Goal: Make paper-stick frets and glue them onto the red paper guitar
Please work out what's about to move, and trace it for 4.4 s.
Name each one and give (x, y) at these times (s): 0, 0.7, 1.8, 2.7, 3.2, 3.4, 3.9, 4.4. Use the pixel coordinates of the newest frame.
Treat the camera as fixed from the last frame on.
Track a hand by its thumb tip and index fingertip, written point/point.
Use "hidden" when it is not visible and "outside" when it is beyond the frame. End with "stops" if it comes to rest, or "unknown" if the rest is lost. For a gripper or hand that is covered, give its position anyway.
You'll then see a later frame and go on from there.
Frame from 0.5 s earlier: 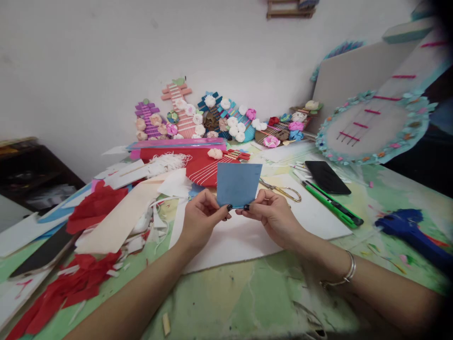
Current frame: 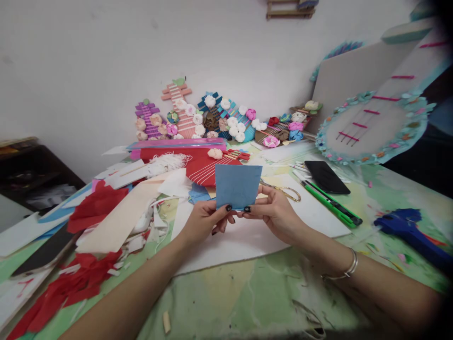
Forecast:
blue paper square: (237, 187) (240, 192) (238, 196) (240, 199) (240, 196) stops
left hand: (231, 205)/(233, 220) (234, 214)/(233, 225) (234, 216)/(221, 231) (236, 219)/(223, 233) (234, 216)/(226, 230) (235, 214)/(229, 228) stops
right hand: (246, 211)/(248, 196) (241, 216)/(238, 218) (242, 220)/(240, 221) (245, 223)/(244, 224) (245, 220)/(243, 221) (244, 219)/(242, 220) (242, 223)/(239, 223) (242, 221)/(241, 224)

